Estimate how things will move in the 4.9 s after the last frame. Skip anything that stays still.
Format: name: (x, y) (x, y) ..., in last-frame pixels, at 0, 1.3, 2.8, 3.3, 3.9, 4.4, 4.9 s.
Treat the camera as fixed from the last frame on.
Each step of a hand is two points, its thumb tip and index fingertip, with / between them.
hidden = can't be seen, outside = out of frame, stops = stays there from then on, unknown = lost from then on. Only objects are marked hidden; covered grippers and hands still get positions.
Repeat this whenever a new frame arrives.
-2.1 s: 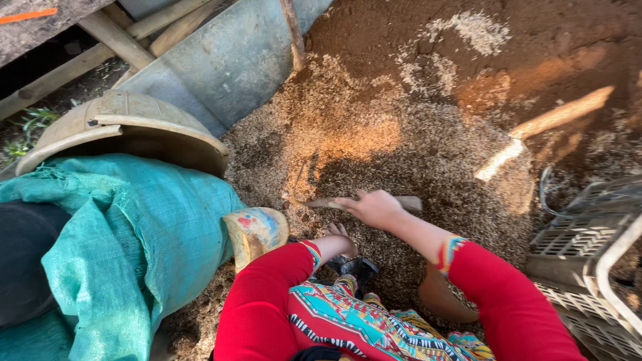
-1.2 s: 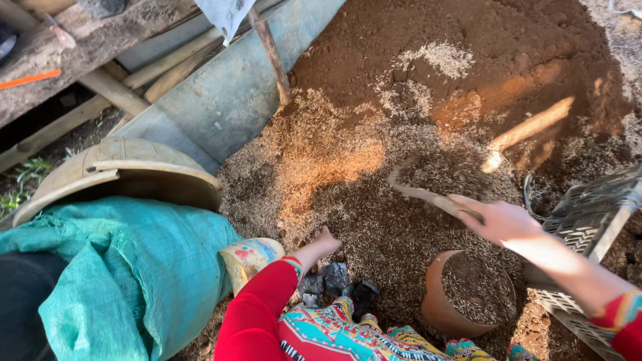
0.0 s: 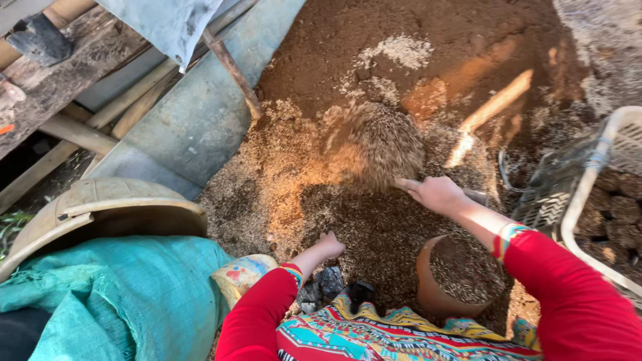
small wooden-handled hoe: (411, 187) (425, 153) (447, 126) (449, 163) (558, 139) (513, 155) (480, 164)
left hand: (343, 247)/(331, 233) (336, 173)/(326, 182) (338, 162)/(323, 171) (381, 139)/(359, 154) (372, 152)/(364, 153) (342, 150)/(319, 159) (353, 146)/(331, 161)
right hand: (409, 194)/(397, 179) (423, 165)/(428, 161) (444, 141)/(444, 137) (445, 178)/(446, 178) (538, 143)/(552, 147) (489, 156)/(495, 162) (468, 174)/(469, 175)

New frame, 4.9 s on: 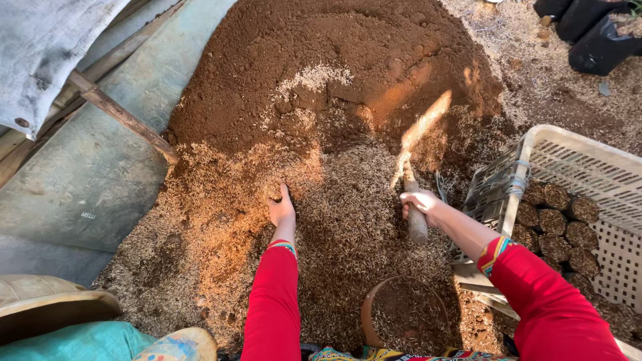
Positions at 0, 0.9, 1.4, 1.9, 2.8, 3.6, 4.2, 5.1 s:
small wooden-handled hoe: (411, 188) (413, 227) (446, 177) (398, 178) (421, 221) (457, 238) (448, 268) (458, 210)
left hand: (284, 183)/(265, 199) (337, 176)/(321, 164) (283, 190)/(275, 190) (270, 180)/(251, 189) (340, 185)/(328, 174) (312, 259)/(297, 265) (326, 242)/(318, 256) (329, 207)/(329, 205)
right hand: (401, 199)/(402, 199) (407, 245)/(403, 235) (433, 188)/(434, 188) (389, 185)/(390, 184) (413, 241)/(410, 222) (437, 257)/(444, 249) (437, 280)/(443, 276) (454, 235)/(454, 220)

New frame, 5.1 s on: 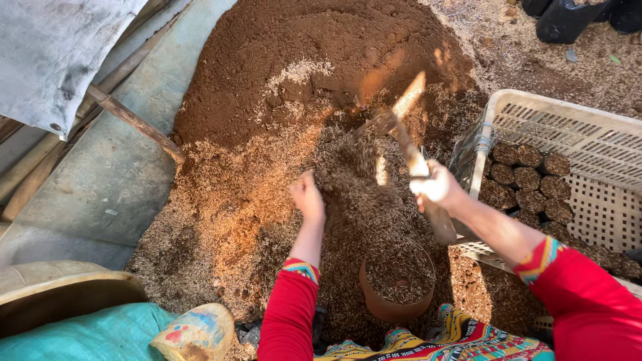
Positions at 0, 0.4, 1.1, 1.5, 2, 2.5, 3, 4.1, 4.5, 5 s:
small wooden-handled hoe: (416, 163) (408, 158) (393, 187) (393, 175) (374, 139) (358, 158) (359, 169) (300, 204) (197, 230) (192, 293)
left hand: (309, 176)/(311, 176) (268, 203)/(259, 214) (293, 183)/(290, 206) (309, 167)/(313, 171) (260, 193)/(250, 209) (268, 176)/(262, 195) (280, 181)/(281, 184) (327, 188)/(333, 192) (202, 250)/(191, 237) (242, 280)/(244, 274)
right hand: (414, 184)/(416, 174) (395, 171)/(400, 170) (389, 197)/(392, 194) (403, 196)/(402, 180) (367, 148)/(373, 139) (354, 166)/(355, 158) (358, 177)/(349, 165) (335, 251)/(325, 214) (372, 272)/(360, 259) (389, 286)/(378, 279)

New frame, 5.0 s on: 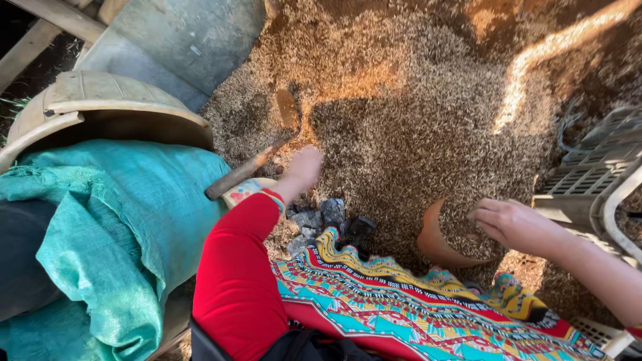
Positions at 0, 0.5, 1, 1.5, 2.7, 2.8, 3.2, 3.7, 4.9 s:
small black plastic seedling bag: hidden (359, 180) (485, 163) (516, 177) (486, 163) (477, 168) (469, 180) (475, 190) (482, 201)
left hand: (312, 169)/(315, 165) (350, 176)/(350, 168) (479, 180)/(460, 168) (497, 186)/(495, 169) (459, 178)/(478, 171) (452, 175)/(461, 170) (453, 176)/(456, 173) (467, 191)/(476, 178) (471, 197)/(487, 187)
right hand: (480, 228)/(469, 218) (473, 227)/(470, 220) (484, 166)/(479, 160) (531, 181)/(530, 162) (499, 164)/(496, 150) (490, 165)/(491, 157) (484, 187)/(474, 138) (505, 148)/(508, 125) (475, 173)/(496, 151)

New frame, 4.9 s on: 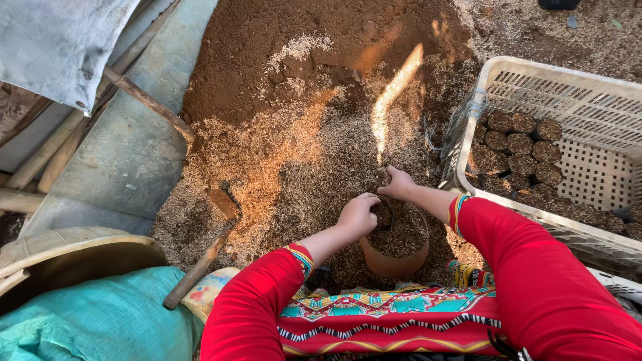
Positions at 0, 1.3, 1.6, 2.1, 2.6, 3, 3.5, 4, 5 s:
left hand: (370, 214)/(380, 202) (367, 218)/(381, 206) (366, 208)/(379, 197) (365, 208)/(369, 198) (374, 206)/(374, 198) (377, 232)/(383, 220) (375, 230)/(378, 228) (381, 203)/(374, 198) (373, 216)/(374, 225)
right hand: (377, 193)/(388, 171) (363, 192)/(365, 163) (373, 178)/(376, 158) (387, 215)/(371, 207) (394, 177)/(394, 170) (380, 184)/(379, 175) (395, 225)/(388, 221) (392, 173)/(395, 165) (392, 221)/(381, 213)

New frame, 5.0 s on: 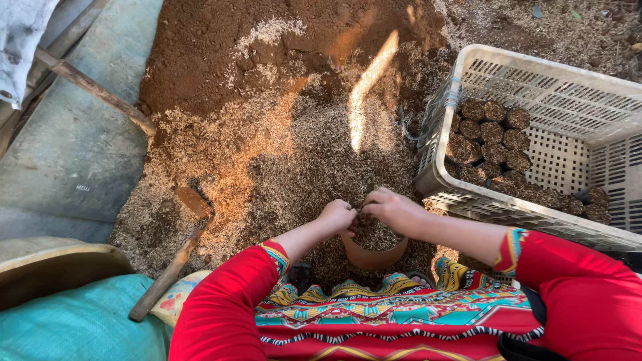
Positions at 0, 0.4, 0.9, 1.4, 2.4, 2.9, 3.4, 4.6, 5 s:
small black plastic seedling bag: (361, 218) (366, 216) (374, 204) (366, 208) (361, 215) (361, 212) (362, 208) (359, 212) (359, 216)
left hand: (356, 212)/(357, 221) (356, 208)/(360, 219) (369, 198)/(361, 191) (356, 198)/(350, 202) (350, 200)/(353, 208) (353, 195)/(340, 198) (351, 195)/(344, 196) (345, 203)/(342, 209) (345, 206)/(345, 212)
right hand: (377, 217)/(366, 210) (373, 208)/(364, 206) (368, 181)/(366, 165) (370, 199)/(361, 190) (369, 209)/(358, 202) (374, 203)/(360, 204) (355, 188)/(349, 182) (363, 203)/(355, 191) (364, 214)/(352, 207)

